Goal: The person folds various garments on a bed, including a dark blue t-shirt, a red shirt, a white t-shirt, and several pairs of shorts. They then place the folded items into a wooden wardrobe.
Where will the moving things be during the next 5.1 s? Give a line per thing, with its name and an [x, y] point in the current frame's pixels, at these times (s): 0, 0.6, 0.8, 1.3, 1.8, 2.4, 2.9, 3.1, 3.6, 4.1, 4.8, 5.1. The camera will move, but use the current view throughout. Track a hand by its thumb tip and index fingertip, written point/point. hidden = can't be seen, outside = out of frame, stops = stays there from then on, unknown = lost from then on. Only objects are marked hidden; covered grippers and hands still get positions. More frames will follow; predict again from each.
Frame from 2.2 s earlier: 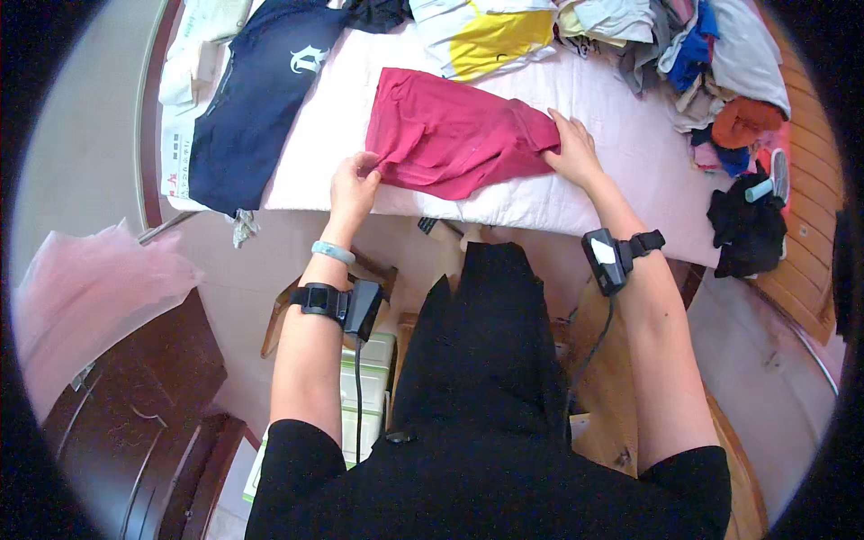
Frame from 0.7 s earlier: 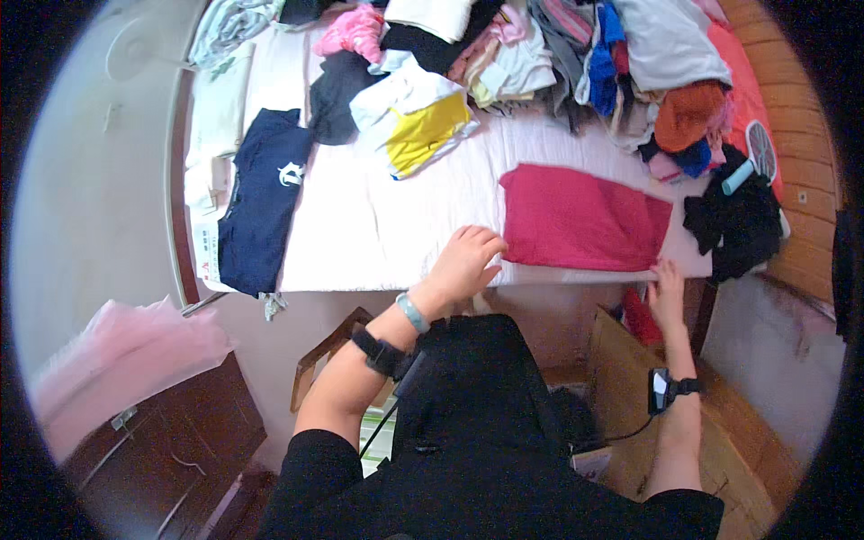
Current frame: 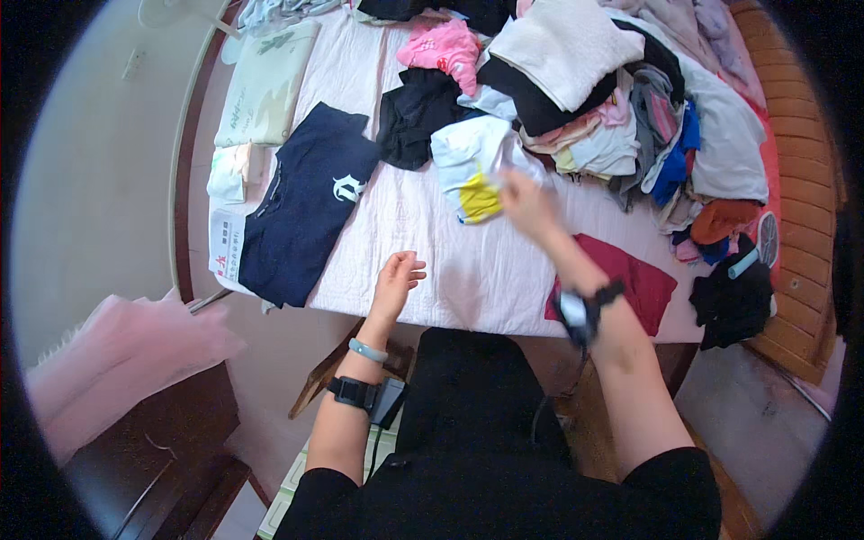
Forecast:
white t-shirt with yellow and blue print: [483, 165] [485, 245] [481, 260] [482, 266] [467, 269] [511, 345] outside outside [568, 439] outside [392, 242] hidden
left hand: [409, 253]/[418, 255] [458, 280]/[475, 255] [444, 287]/[464, 270] [383, 287]/[391, 271] [493, 325]/[474, 303] [272, 317]/[288, 281] unknown
right hand: [500, 199]/[496, 186] [492, 283]/[509, 255] [501, 263]/[507, 250] [568, 300]/[567, 298] [528, 254]/[517, 243] [732, 344]/[769, 296] unknown

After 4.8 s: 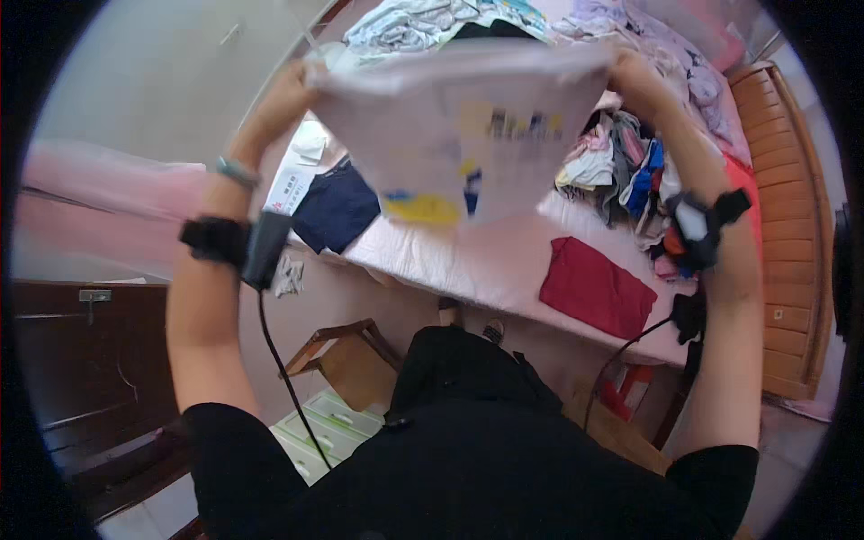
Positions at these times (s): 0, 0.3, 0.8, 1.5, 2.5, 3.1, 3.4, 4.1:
white t-shirt with yellow and blue print: [459, 135] [464, 28] [468, 233] [465, 228] [458, 214] [580, 270] [592, 286] [582, 290]
left hand: [327, 80]/[332, 77] [259, 12]/outside [422, 329]/[440, 327] [422, 283]/[414, 283] [410, 224]/[398, 223] [520, 248]/[521, 240] [551, 273]/[557, 246] [537, 258]/[532, 242]
right hand: [593, 65]/[581, 62] outside [555, 310]/[538, 308] [533, 274]/[536, 273] [518, 203]/[529, 205] [648, 294]/[648, 294] [642, 322]/[664, 314] [614, 254]/[623, 244]

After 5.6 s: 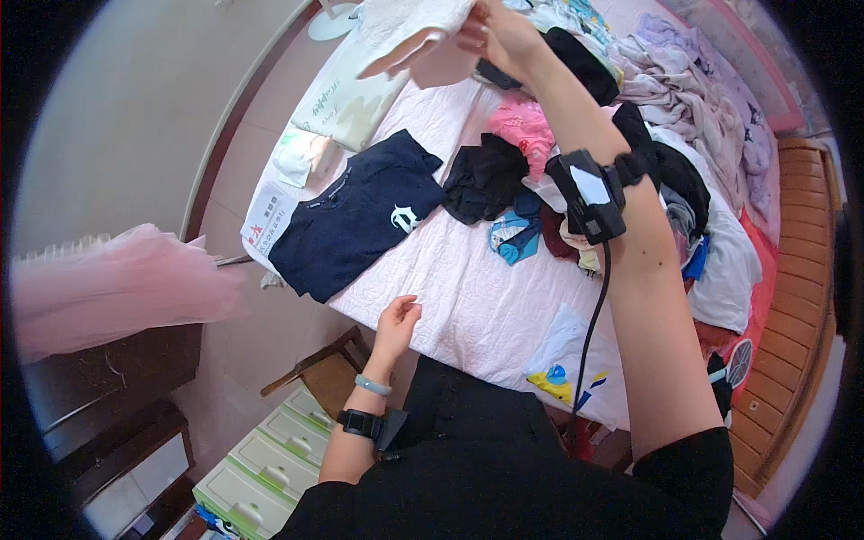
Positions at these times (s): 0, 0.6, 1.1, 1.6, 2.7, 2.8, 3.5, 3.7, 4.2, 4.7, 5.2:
cream folded cloth: [421, 38] [399, 74] [399, 74] [399, 74] [399, 74] [399, 74] [399, 74] [399, 74] [399, 74] hidden hidden
black shorts with striped trim: hidden [609, 175] [602, 185] [693, 196] [557, 240] [549, 253] [472, 301] [418, 313] [363, 165] [374, 92] [374, 92]
light pink duck-print garment: hidden [644, 225] [644, 225] [644, 225] [644, 225] [644, 225] [644, 225] [644, 225] [644, 225] [642, 241] [525, 323]
left hand: [420, 308]/[418, 299] [415, 289]/[413, 282] [495, 240]/[496, 233] [515, 262]/[514, 255] [621, 277]/[623, 262] [614, 287]/[616, 273] [469, 406]/[458, 360] [364, 404]/[355, 366] [329, 202]/[312, 161] [409, 206]/[397, 185] [486, 303]/[504, 314]
right hand: outside/[462, 9] [636, 192]/[661, 197] [660, 199]/[658, 196] [770, 180]/[768, 171] [698, 331]/[711, 279] [639, 350]/[665, 295] [512, 357]/[499, 338] [477, 351]/[464, 333] [512, 336]/[514, 304] [648, 267]/[680, 261] [487, 397]/[485, 393]

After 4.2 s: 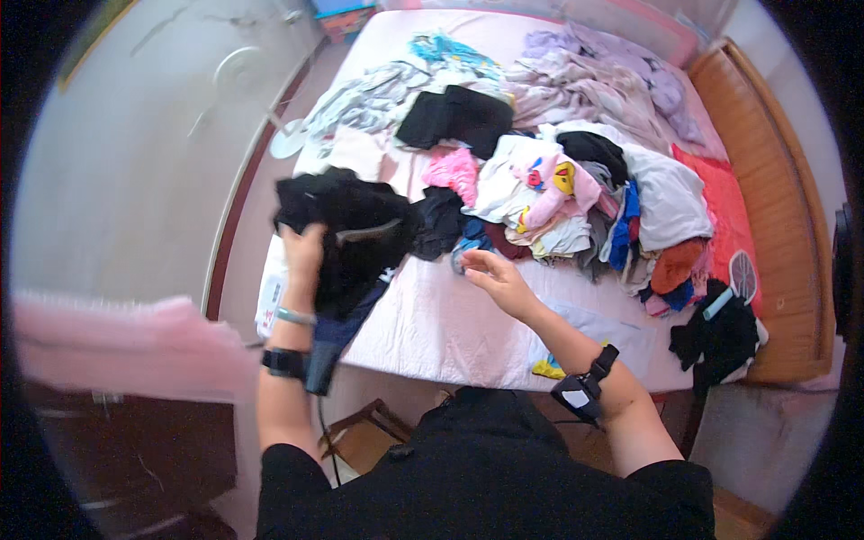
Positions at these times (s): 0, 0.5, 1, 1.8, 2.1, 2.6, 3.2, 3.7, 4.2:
black shorts with striped trim: [344, 232] [338, 178] stops
light pink duck-print garment: [556, 186] [557, 190] [482, 275] [404, 416] [426, 407] [373, 431] outside outside outside
left hand: [320, 226]/[305, 205] [376, 228]/[366, 220] [450, 274]/[472, 285] [337, 447]/[354, 410] [398, 446]/[403, 434] [355, 484]/[359, 473] outside outside unknown
right hand: [466, 274]/[463, 258] [578, 210]/[602, 191] [471, 337]/[467, 332] [432, 385]/[427, 355] [456, 386]/[452, 356] [396, 366]/[386, 337] [284, 489]/[278, 485] outside outside

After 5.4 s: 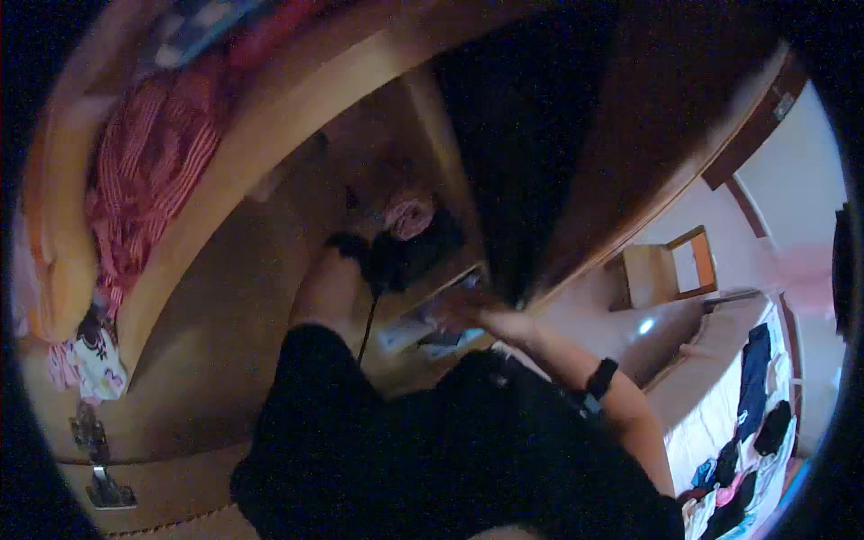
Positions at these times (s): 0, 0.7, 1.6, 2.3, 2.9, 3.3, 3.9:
bright pink patterned shorts: [729, 491] [729, 491] [729, 491] hidden [804, 425] hidden hidden
left hand: [363, 123]/[351, 121] [521, 338]/[509, 336] [782, 371]/[780, 373] [777, 378]/[774, 380] [795, 428]/[788, 437] [795, 436]/[799, 436] [827, 352]/[831, 349]
right hand: [458, 296]/[445, 287] [712, 395]/[703, 395] [726, 499]/[721, 498] [754, 500]/[751, 506] [780, 455]/[783, 459] [792, 453]/[796, 451] unknown

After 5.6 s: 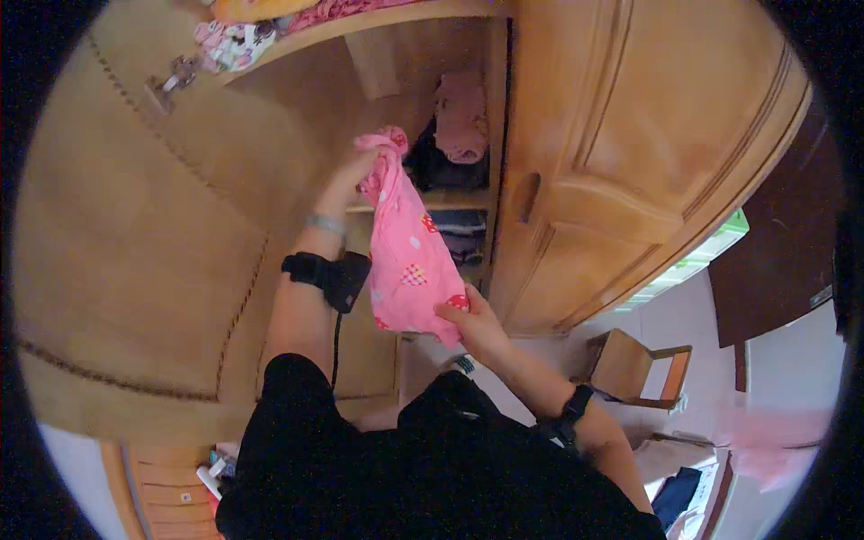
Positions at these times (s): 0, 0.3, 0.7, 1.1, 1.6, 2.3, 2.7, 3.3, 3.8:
bright pink patterned shorts: [408, 250] [462, 208] hidden hidden hidden hidden hidden hidden hidden
left hand: [384, 149]/[386, 145] [406, 123]/[408, 115] [534, 356]/[531, 339] [568, 479]/[562, 468] [660, 499]/[660, 489] outside outside outside outside
right hand: [439, 310]/[445, 287] [474, 328]/[483, 297] [567, 480]/[563, 470] [638, 539]/[636, 535] outside outside outside unknown

